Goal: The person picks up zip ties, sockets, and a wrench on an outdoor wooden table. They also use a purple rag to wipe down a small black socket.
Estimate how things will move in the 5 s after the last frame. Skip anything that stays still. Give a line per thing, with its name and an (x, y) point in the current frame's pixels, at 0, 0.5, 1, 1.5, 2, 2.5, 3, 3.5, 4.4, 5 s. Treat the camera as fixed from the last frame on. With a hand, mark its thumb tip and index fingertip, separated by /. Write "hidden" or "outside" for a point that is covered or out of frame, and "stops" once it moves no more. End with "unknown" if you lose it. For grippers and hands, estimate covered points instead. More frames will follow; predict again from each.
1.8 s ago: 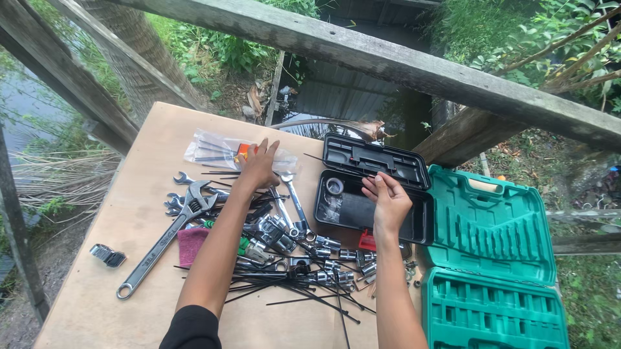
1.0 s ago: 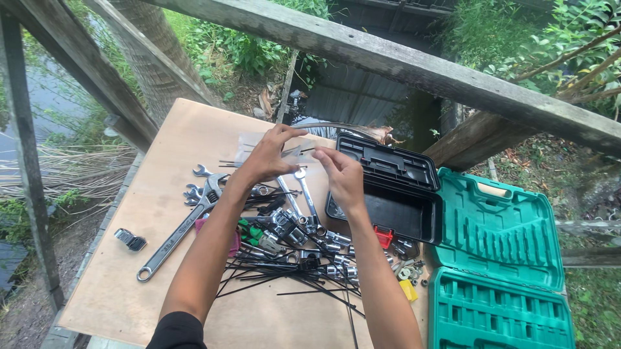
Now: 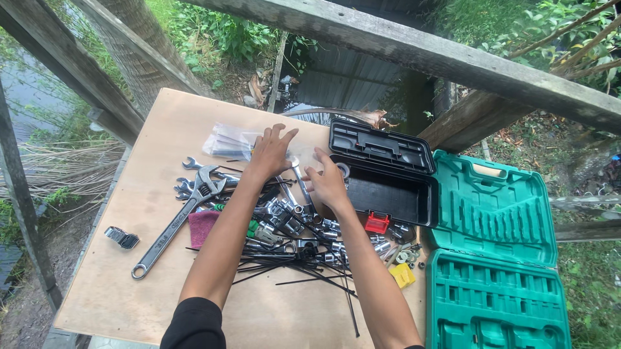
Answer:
black zip tie: hidden hidden (273, 182) (326, 175) (392, 206) (390, 210) (381, 209) (368, 215) (380, 217) (378, 215)
left hand: (288, 164)/(296, 129) (270, 183)/(271, 177) (274, 184)/(270, 180) (308, 181)/(308, 175) (380, 215)/(377, 208) (374, 212)/(365, 204) (367, 210)/(366, 200) (387, 223)/(378, 210) (332, 209)/(322, 197) (331, 211)/(315, 190)
right hand: (307, 168)/(315, 148) (290, 180)/(287, 172) (287, 180)/(284, 177) (366, 179)/(362, 174) (430, 212)/(425, 197) (434, 218)/(426, 203) (417, 217)/(412, 204) (390, 218)/(385, 208) (425, 225)/(416, 220) (427, 226)/(417, 216)

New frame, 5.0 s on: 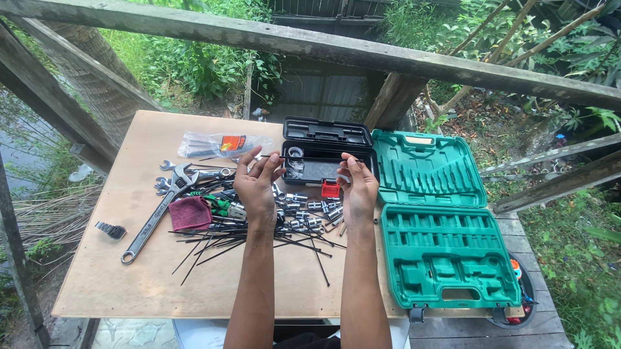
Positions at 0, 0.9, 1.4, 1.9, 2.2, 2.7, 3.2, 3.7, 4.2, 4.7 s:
black zip tie: (312, 158) (311, 161) (310, 159) (310, 159) (314, 158) (304, 164) (310, 162) (308, 160) (301, 165) (309, 159)
left hand: (274, 157)/(262, 146) (297, 158)/(292, 153) (280, 156)/(270, 146) (275, 156)/(275, 149) (278, 156)/(279, 143) (307, 162)/(305, 157) (290, 158)/(277, 149) (275, 157)/(267, 150) (306, 164)/(300, 157) (283, 155)/(274, 145)
right hand: (351, 161)/(344, 157) (337, 162)/(334, 159) (350, 161)/(343, 160) (357, 161)/(346, 157) (361, 158)/(351, 145) (326, 160)/(319, 153) (339, 163)/(334, 162) (348, 162)/(341, 159) (323, 164)/(317, 161) (352, 159)/(348, 155)

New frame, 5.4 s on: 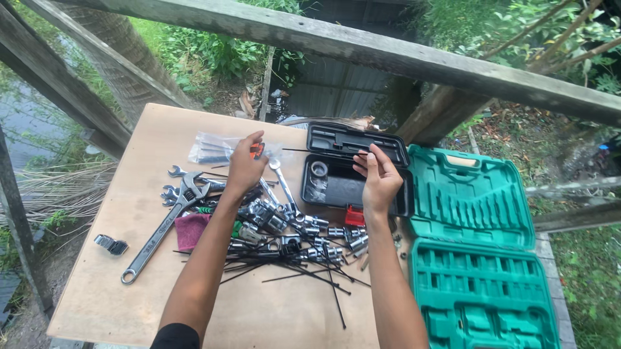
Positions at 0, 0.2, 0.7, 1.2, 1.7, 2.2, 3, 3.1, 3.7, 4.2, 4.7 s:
black zip tie: (327, 152) (325, 145) (328, 139) (335, 138) (237, 140) hidden hidden hidden hidden hidden hidden
small black socket tool: hidden hidden hidden hidden hidden hidden hidden hidden hidden (172, 207) (164, 226)
left hand: (267, 157)/(261, 132) (277, 164)/(271, 131) (278, 168)/(278, 138) (272, 162)/(272, 127) (256, 157)/(253, 122) (273, 167)/(272, 134) (242, 189)/(238, 179) (238, 198)/(230, 189) (235, 196)/(233, 193) (153, 204)/(153, 199) (142, 228)/(147, 223)
right hand: (371, 155)/(371, 144) (364, 146)/(363, 136) (367, 139)/(366, 131) (374, 139)/(374, 131) (269, 134)/(264, 127) (297, 153)/(293, 149) (269, 185)/(265, 179) (260, 187)/(257, 180) (247, 192)/(250, 184) (198, 217)/(201, 201) (182, 228)/(180, 216)

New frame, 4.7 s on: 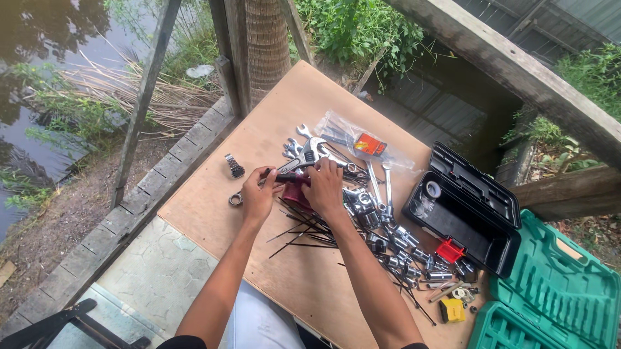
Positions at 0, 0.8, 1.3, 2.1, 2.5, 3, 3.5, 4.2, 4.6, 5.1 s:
purple rag: (297, 191) (427, 195) (525, 243) (494, 255) (503, 262) (506, 267) (504, 259) (511, 262) (521, 270) (514, 262)
small black socket tool: (289, 177) (388, 164) (510, 227) (473, 226) (475, 235) (486, 243) (475, 231) (480, 250) (487, 257) (495, 250)
left hand: (274, 171)/(275, 168) (377, 161)/(380, 152) (502, 234)/(510, 210) (484, 225)/(485, 206) (485, 234)/(484, 213) (492, 242)/(495, 223) (478, 233)/(475, 215) (499, 247)/(501, 229) (507, 261)/(511, 237) (496, 259)/(501, 236)
right hand: (303, 187)/(306, 176) (446, 196)/(445, 189) (526, 248)/(537, 228) (510, 259)/(511, 239) (505, 263)/(517, 251) (508, 259)/(501, 240) (508, 255)/(497, 242) (505, 261)/(513, 243) (517, 265)/(521, 247) (527, 261)/(519, 247)

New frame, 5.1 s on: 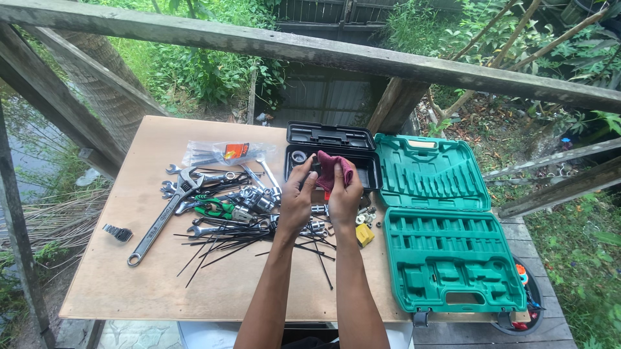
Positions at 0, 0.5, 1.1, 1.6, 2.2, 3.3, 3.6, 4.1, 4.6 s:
left hand: (314, 174)/(314, 157) (319, 171)/(311, 163) (323, 170)/(317, 162) (319, 168)/(317, 158) (315, 161)/(324, 160) (295, 160)/(309, 156) (298, 159)/(310, 147) (301, 160)/(309, 151) (296, 157)/(307, 148)
right hand: (338, 164)/(334, 158) (323, 169)/(321, 161) (328, 168)/(326, 159) (328, 164)/(326, 159) (330, 164)/(330, 157) (334, 160)/(326, 156) (343, 159)/(337, 151) (313, 171)/(315, 163) (316, 171)/(313, 163)

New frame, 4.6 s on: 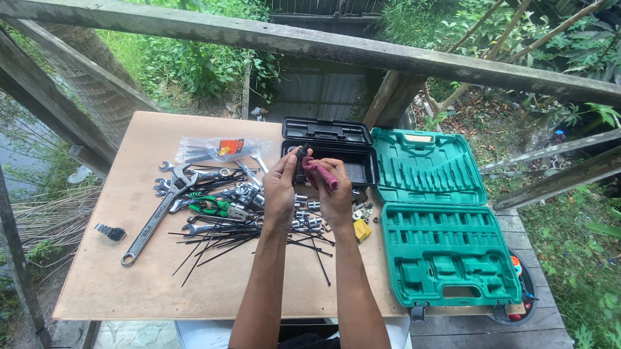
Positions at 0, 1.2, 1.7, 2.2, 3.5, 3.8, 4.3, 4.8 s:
purple rag: (320, 172) (318, 165) (316, 163) (331, 157) (315, 171) (338, 170) (323, 177) (318, 174)
small black socket tool: (301, 163) (305, 174) (304, 172) (306, 163) (288, 160) (297, 158) stops
left hand: (292, 156)/(303, 146) (307, 167)/(310, 156) (309, 160)/(313, 148) (302, 162)/(309, 153) (297, 162)/(291, 148) (298, 163)/(293, 149) (293, 161)/(288, 145) (300, 160)/(293, 142)
right hand: (312, 170)/(309, 162) (312, 166)/(313, 149) (314, 166)/(312, 147) (332, 157)/(331, 142) (316, 174)/(309, 156) (338, 171)/(339, 152) (325, 176)/(315, 164) (316, 174)/(310, 162)

